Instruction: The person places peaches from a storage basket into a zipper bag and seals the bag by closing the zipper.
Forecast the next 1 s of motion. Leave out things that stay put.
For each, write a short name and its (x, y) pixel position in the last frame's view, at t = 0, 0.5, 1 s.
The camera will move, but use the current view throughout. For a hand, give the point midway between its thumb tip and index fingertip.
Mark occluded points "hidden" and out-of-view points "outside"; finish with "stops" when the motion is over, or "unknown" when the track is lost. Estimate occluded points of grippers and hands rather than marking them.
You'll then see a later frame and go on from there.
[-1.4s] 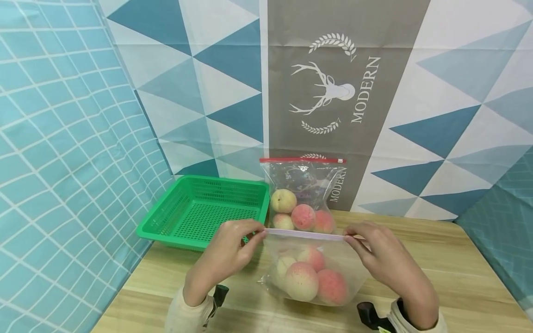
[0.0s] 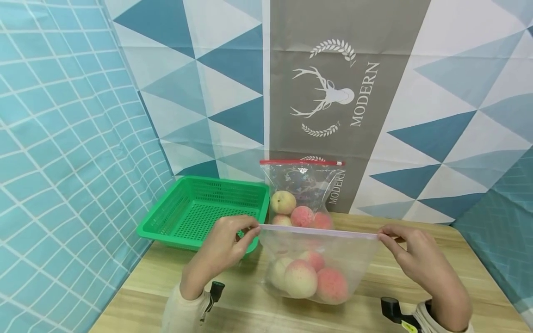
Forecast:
frosted lilac-zipper bag of peaches: (315, 265) (336, 267) (368, 242)
left hand: (257, 232) (279, 232) (313, 210)
right hand: (376, 237) (398, 236) (419, 206)

